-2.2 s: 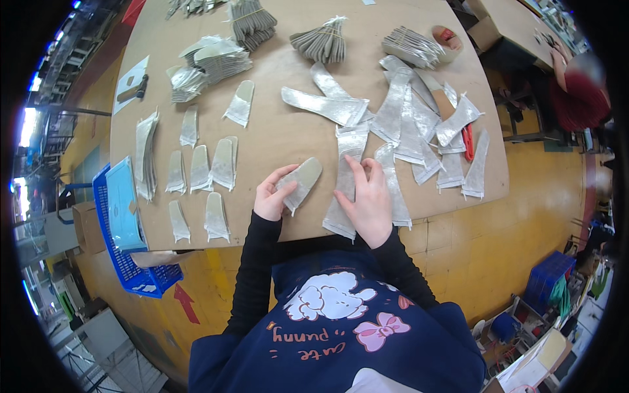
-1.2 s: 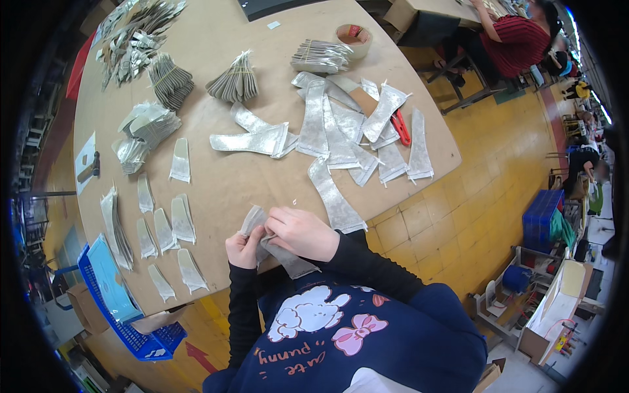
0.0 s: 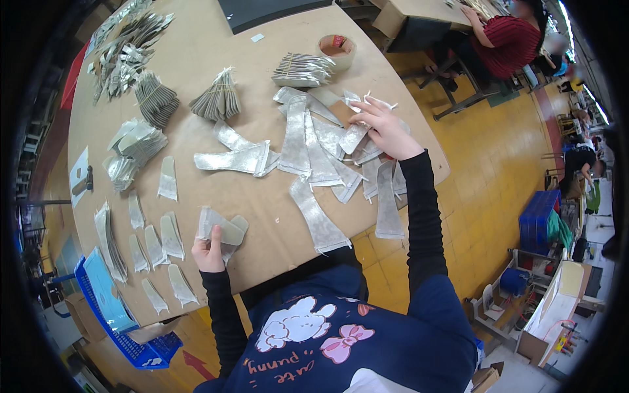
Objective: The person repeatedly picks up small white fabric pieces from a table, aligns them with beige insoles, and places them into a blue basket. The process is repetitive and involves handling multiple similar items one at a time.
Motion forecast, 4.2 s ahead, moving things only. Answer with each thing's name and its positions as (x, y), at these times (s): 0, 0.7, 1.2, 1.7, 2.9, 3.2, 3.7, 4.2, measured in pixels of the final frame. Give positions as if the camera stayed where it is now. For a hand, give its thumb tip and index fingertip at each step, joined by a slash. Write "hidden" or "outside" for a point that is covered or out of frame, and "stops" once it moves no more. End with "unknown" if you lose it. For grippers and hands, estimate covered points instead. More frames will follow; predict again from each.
small silver and beige heel piece: (219, 227) (221, 225) (221, 225) (221, 225) (217, 227) (214, 229) (211, 230) (175, 224)
small silver and beige heel piece: (233, 239) (229, 239) (229, 239) (229, 239) (229, 239) (229, 239) (229, 239) (218, 231)
long curved silver strip: (387, 201) (377, 214) (374, 206) stops
long curved silver strip: (314, 217) (314, 217) (314, 217) (297, 197) (283, 228) (277, 224) stops
long silver strip with brown backing: (358, 133) (320, 119) (350, 108) (323, 188) (287, 223) (301, 214) (281, 251) (291, 240)
long curved silver strip: hidden hidden (347, 140) hidden (338, 173) stops
left hand: (215, 228)/(214, 222) (367, 257)/(377, 250) (371, 244)/(382, 226) (299, 206)/(296, 187) (233, 232)/(203, 210) (237, 232)/(209, 211) (238, 230)/(219, 223) (231, 224)/(194, 211)
right hand: (369, 125)/(353, 118) (326, 130)/(329, 117) (360, 127)/(360, 105) (323, 199)/(319, 177) (292, 222)/(290, 214) (299, 212)/(294, 197) (277, 251)/(276, 237) (284, 238)/(284, 227)

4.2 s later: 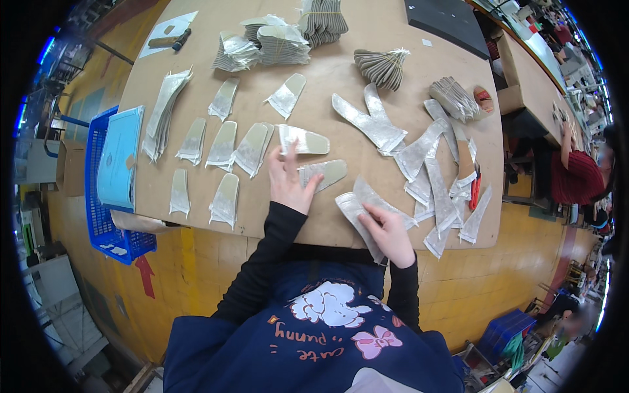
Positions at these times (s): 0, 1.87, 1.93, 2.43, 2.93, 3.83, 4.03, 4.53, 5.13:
small silver and beige heel piece: (304, 140) (304, 140) (304, 140) (316, 146) (304, 156) (303, 156) (306, 156) (328, 140) (340, 155)
small silver and beige heel piece: (322, 175) (306, 210) (307, 210) (298, 204) (298, 204) (298, 204) (298, 204) (310, 172) (326, 133)
long curved silver strip: (380, 203) (380, 203) (380, 203) (373, 196) (348, 170) (339, 172) (339, 171) (363, 167) (338, 202)
long silver strip with brown backing: (362, 222) (332, 219) (332, 219) (345, 219) (345, 219) (345, 219) (345, 219) (349, 220) (324, 201)
left hand: (319, 175)/(295, 140) (313, 214)/(309, 196) (312, 214)/(309, 196) (313, 157)/(310, 134) (309, 165)/(312, 150) (311, 167)/(314, 160) (315, 169)/(312, 163) (322, 200)/(328, 172) (325, 190)/(337, 177)
right hand: (361, 216)/(362, 207) (334, 216)/(339, 211) (334, 217)/(339, 212) (374, 200)/(378, 191) (349, 168)/(348, 159) (341, 172)/(341, 162) (340, 171)/(340, 161) (361, 165)/(362, 152) (337, 210)/(348, 187)

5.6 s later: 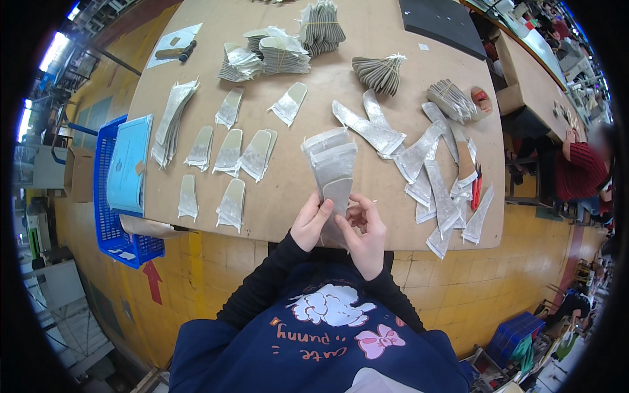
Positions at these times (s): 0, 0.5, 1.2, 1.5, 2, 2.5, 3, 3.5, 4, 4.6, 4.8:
small silver and beige heel piece: (335, 165) (333, 145) (186, 95) stops
long curved silver strip: (439, 236) (439, 236) (439, 236) (439, 236) (439, 236) (439, 236) (439, 236) (439, 236) (456, 222) (340, 161) (331, 160)
long curved silver strip: (336, 206) (326, 206) (173, 136) (170, 135) (164, 133) stops
long curved silver strip: (440, 194) (440, 194) (440, 194) (440, 194) (440, 194) (440, 194) (435, 190) (481, 242) (458, 233) (358, 181) (359, 180)
left hand: (330, 201)/(337, 187) (323, 173)/(335, 176) (184, 118)/(170, 106) (180, 120)/(162, 103) (202, 125)/(203, 111) (327, 233)/(329, 230) (325, 231)/(328, 229) (325, 227)/(327, 226) (339, 231)/(338, 230) (257, 192)/(255, 182) (193, 164)/(191, 159)
right hand: (339, 216)/(348, 196) (377, 195)/(372, 186) (367, 198)/(366, 195) (365, 198)/(363, 195) (362, 200)/(360, 197) (465, 202)/(467, 195) (437, 194)/(446, 186) (476, 235)/(471, 240) (455, 230)/(458, 233) (366, 187)/(369, 175) (367, 189)/(371, 176)

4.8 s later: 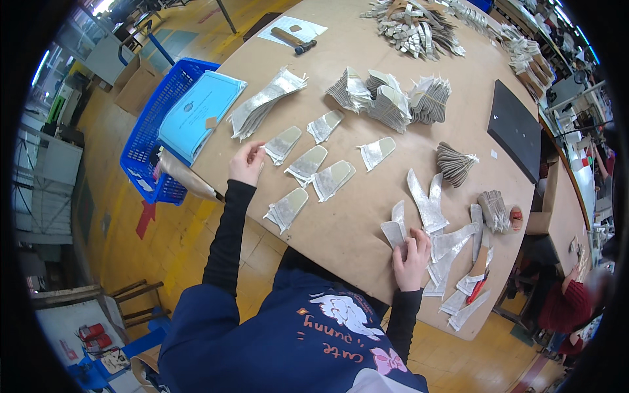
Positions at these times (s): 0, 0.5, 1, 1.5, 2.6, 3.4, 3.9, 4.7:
long curved silver strip: (396, 240) (396, 240) (393, 241) (391, 241) (393, 242) (392, 239) (392, 238) (431, 283)
small silver and beige heel piece: (282, 144) (282, 144) (282, 144) (282, 144) (282, 144) (280, 135) (283, 141) (354, 239)
left hand: (265, 151)/(265, 145) (288, 132)/(289, 127) (223, 168)/(223, 161) (255, 165)/(234, 149) (339, 202)/(335, 187) (280, 141)/(272, 123) (287, 155)/(281, 132) (330, 247)/(349, 227)
right hand: (397, 249)/(405, 241) (398, 249)/(405, 243) (399, 251)/(404, 243) (396, 250)/(402, 243) (396, 252)/(402, 245) (396, 248)/(402, 242) (396, 248)/(401, 242) (437, 284)/(438, 280)

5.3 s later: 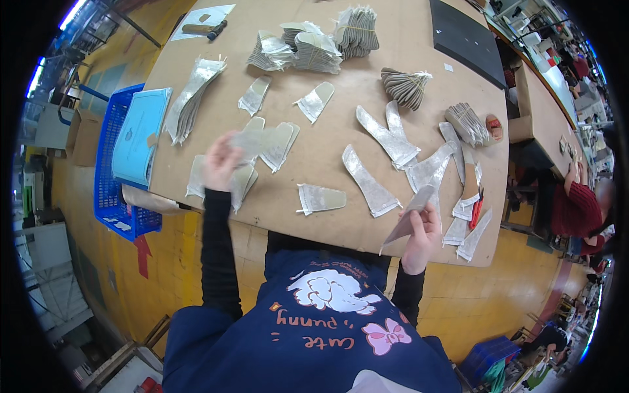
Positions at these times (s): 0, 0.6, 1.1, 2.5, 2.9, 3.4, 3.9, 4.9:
long curved silver strip: (368, 184) (368, 184) (368, 184) (368, 184) (374, 192) (380, 201) (386, 209) (381, 202)
long curved silver strip: (409, 216) (356, 221) (354, 211) (369, 211) (365, 196) (359, 224) (338, 221) hidden
small silver and beige heel piece: (321, 198) (325, 200) (320, 212) (319, 210) (319, 210) (319, 210) (311, 207) (341, 245)
small silver and beige heel piece: (254, 144) (326, 159) (326, 159) (326, 159) (342, 165) (345, 168) (339, 167) (339, 167)
left hand: (237, 154)/(233, 137) (315, 204)/(318, 188) (309, 212)/(317, 195) (320, 193)/(326, 175) (329, 174)/(345, 166) (329, 180)/(347, 173) (298, 201)/(302, 186) (329, 242)/(328, 224)
right hand: (413, 211)/(416, 199) (362, 219)/(360, 211) (370, 187)/(374, 178) (367, 205)/(368, 197) (369, 178)/(369, 174) (359, 221)/(361, 214) (383, 200)/(385, 190) (385, 213)/(379, 210)

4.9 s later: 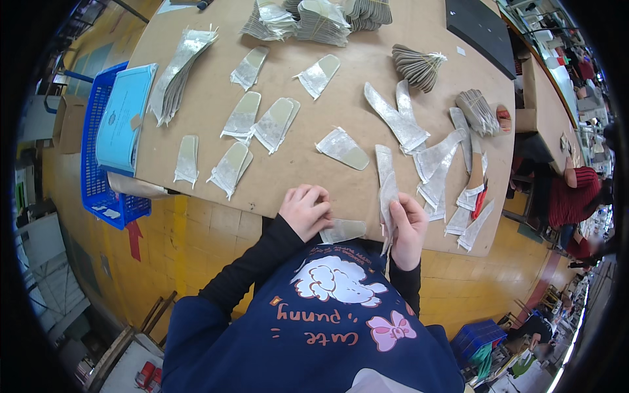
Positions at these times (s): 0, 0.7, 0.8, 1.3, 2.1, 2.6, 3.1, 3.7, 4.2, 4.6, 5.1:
long curved silver strip: (387, 189) (388, 179) (388, 179) (388, 179) (388, 179) (388, 179) (387, 174) (380, 167) (369, 169) (367, 169) (361, 164)
long curved silver strip: hidden (361, 213) (358, 213) (358, 209) (345, 201) (344, 198) (359, 205) stops
small silver and beige heel piece: (342, 231) (324, 182) (324, 183) (325, 189) (317, 185) stops
left hand: (329, 228)/(329, 208) (309, 184)/(308, 161) (313, 188)/(311, 166) (317, 190)/(319, 171) (318, 188)/(315, 164) (322, 189)/(316, 166) (330, 202)/(335, 196) (342, 146)/(340, 138) (340, 145)/(338, 140) (342, 151)/(337, 140) (340, 152)/(342, 134)
right hand: (392, 201)/(385, 197) (363, 211)/(362, 208) (361, 210)/(362, 208) (361, 205)/(362, 201) (349, 200)/(349, 190) (343, 198)/(348, 189) (379, 181)/(393, 167) (381, 167)/(382, 160) (371, 168)/(374, 168) (363, 165)/(370, 168) (360, 161)/(370, 158)

